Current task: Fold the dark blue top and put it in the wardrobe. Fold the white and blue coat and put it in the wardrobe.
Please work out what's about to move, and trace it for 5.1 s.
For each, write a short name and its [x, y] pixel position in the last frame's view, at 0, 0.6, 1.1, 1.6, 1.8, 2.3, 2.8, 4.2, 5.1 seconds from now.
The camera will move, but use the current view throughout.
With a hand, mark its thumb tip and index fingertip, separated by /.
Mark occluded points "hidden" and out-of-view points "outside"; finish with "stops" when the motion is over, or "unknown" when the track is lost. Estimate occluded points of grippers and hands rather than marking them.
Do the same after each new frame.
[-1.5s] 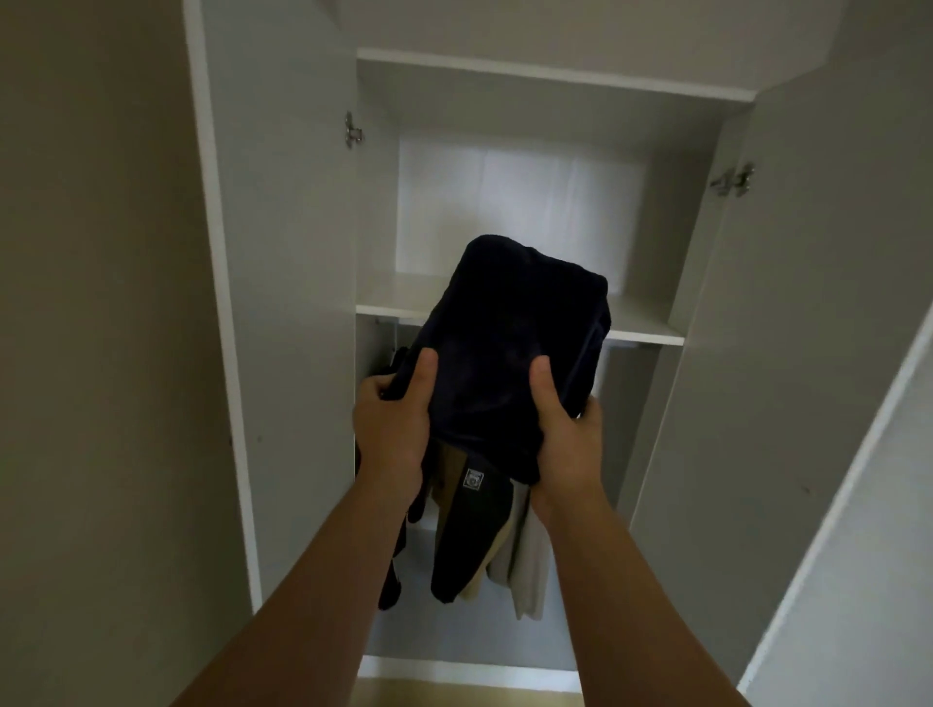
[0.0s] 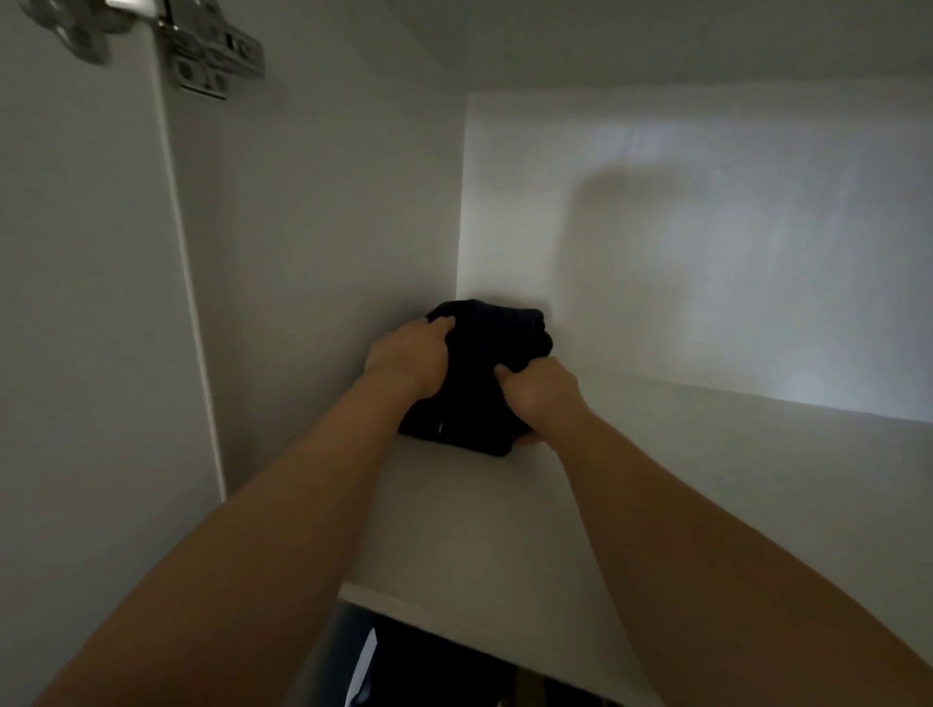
folded dark blue top: [478, 373] [482, 344] [463, 306] hidden hidden hidden hidden hidden hidden
left hand: [434, 355]/[447, 314] [451, 348]/[453, 306] [567, 238]/[574, 238] outside unknown
right hand: [499, 364]/[511, 389] [500, 349]/[507, 369] [639, 243]/[612, 280] outside unknown

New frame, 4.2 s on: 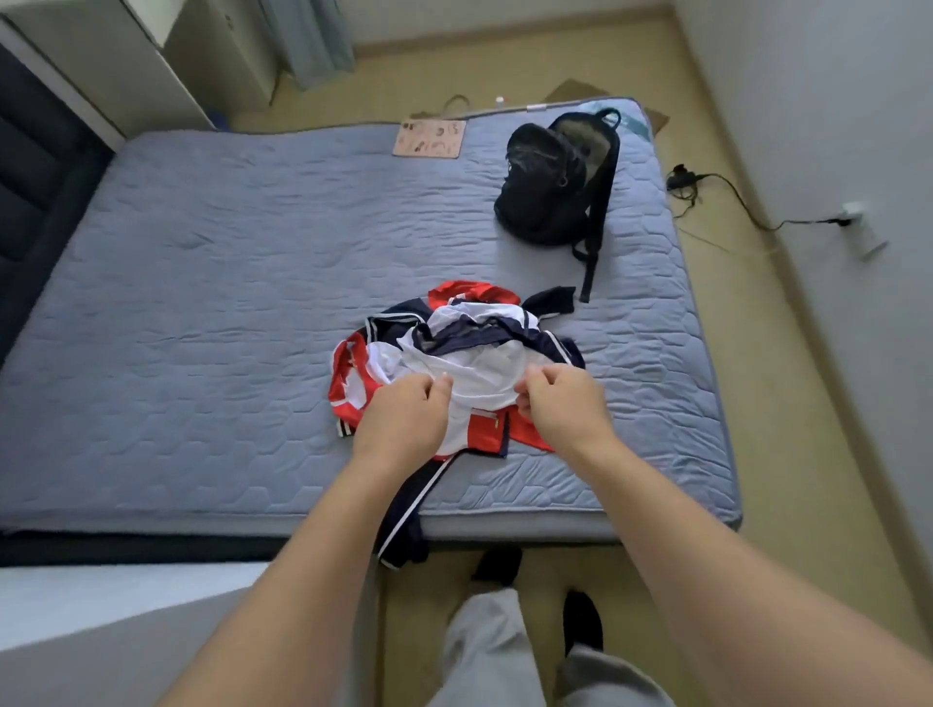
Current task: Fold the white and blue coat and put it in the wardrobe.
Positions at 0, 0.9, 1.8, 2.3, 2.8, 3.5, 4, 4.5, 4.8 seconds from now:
white and navy zip jacket: [478, 354] [493, 365] [516, 349] [543, 372] [614, 314] [711, 303] [724, 392] [668, 345] [672, 343]
left hand: [438, 373]/[427, 414] [459, 366]/[460, 358] [475, 320]/[516, 298] [566, 108]/[666, 99] outside outside outside outside outside
right hand: [530, 372]/[516, 400] [500, 374]/[507, 377] [532, 344]/[546, 298] [665, 296]/[660, 259] outside unknown

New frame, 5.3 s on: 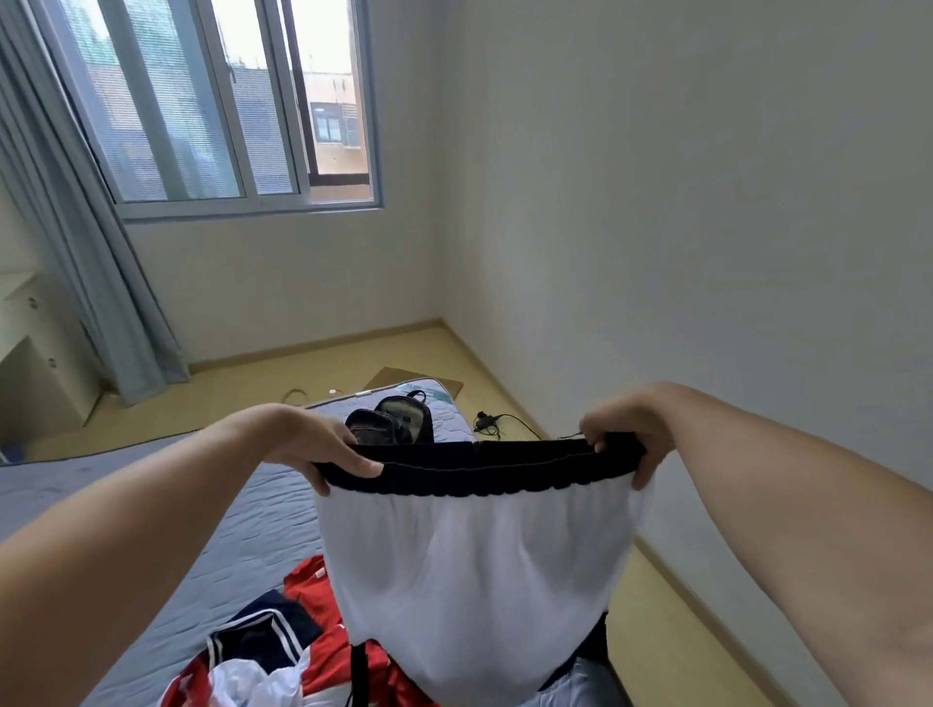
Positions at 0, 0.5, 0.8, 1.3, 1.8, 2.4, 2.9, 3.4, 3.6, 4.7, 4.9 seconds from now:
white and navy zip jacket: [474, 605] [475, 616] [457, 468] [439, 372] [450, 562] [473, 633] [473, 624] [460, 628] [461, 624] [464, 626] [463, 631]
left hand: [370, 480]/[360, 478] [365, 493]/[365, 490] [361, 335]/[361, 344] [351, 388]/[356, 365] [388, 680]/[404, 650] outside outside [516, 575]/[512, 572] [516, 561]/[511, 558] [528, 627]/[492, 643] [528, 669]/[498, 664]
right hand: [588, 455]/[601, 465] [576, 492]/[587, 484] [528, 323]/[532, 306] [529, 348]/[527, 344] [545, 601]/[535, 602] outside [574, 667]/[570, 670] [545, 544]/[544, 542] [543, 537]/[535, 532] [503, 583]/[497, 588] [499, 600]/[493, 607]

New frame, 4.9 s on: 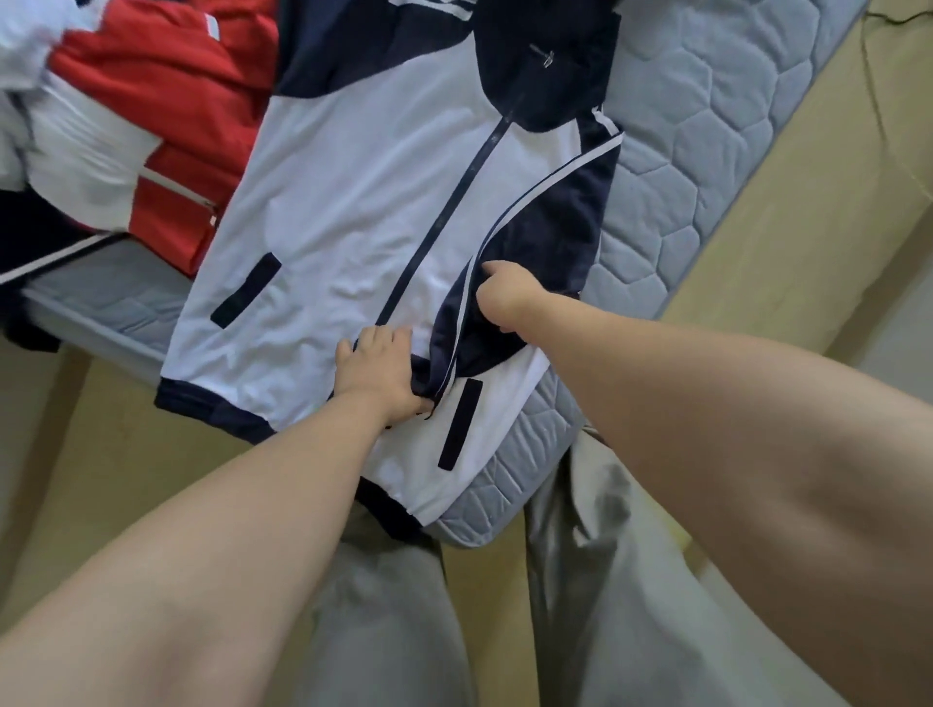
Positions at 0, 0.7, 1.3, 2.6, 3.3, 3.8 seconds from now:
white and navy zip jacket: [423, 255] [415, 259] [408, 264] [423, 256] [433, 237] [434, 243]
left hand: [424, 397]/[406, 345] [343, 369]/[298, 365] [269, 399]/[274, 390] [229, 363]/[194, 333] [347, 97]/[359, 96] [314, 90]/[325, 115]
right hand: [486, 293]/[480, 284] [378, 311]/[393, 271] [282, 359]/[291, 363] [423, 267]/[434, 246] outside [443, 130]/[449, 119]

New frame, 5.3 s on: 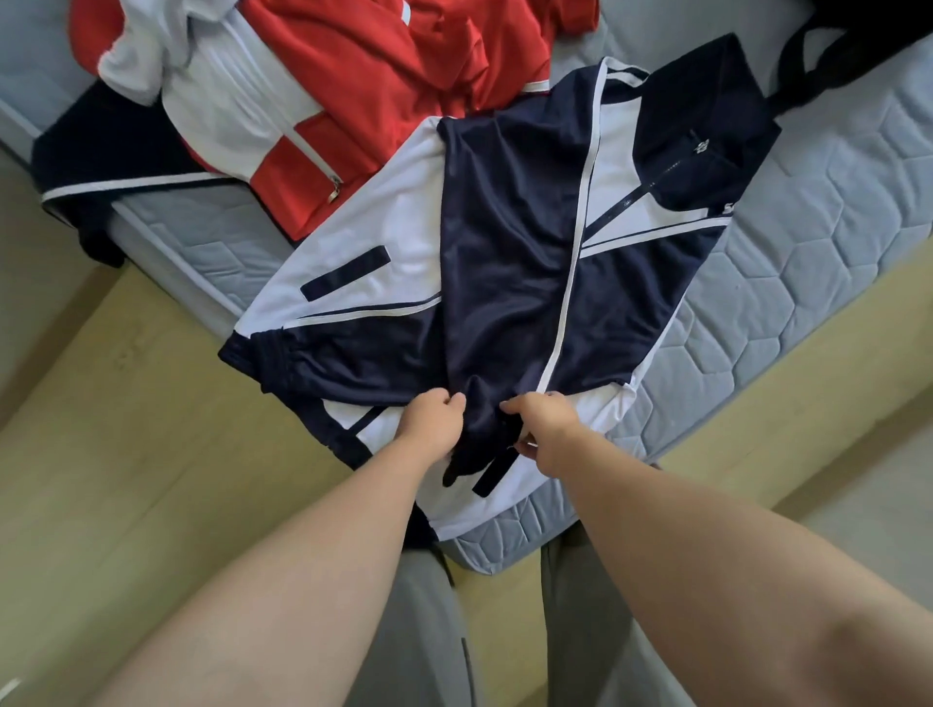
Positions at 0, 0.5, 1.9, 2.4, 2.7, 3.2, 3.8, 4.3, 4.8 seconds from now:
white and navy zip jacket: [503, 299] [501, 297] [526, 302] [581, 251] [627, 231] [566, 282] [504, 310] [504, 312] [524, 313]
left hand: [461, 389]/[454, 416] [460, 447]/[447, 459] [631, 76]/[624, 42] [673, 22]/outside outside [438, 218]/[455, 213] [370, 309]/[383, 314] [469, 220]/[490, 191] [506, 156]/[520, 130]
right hand: [505, 407]/[514, 406] [515, 465]/[515, 463] [726, 207]/[726, 218] [807, 162]/[798, 167] [815, 124]/[818, 148] [527, 353]/[545, 357] [482, 423]/[477, 399] [600, 304]/[606, 291] [653, 335]/[670, 320]

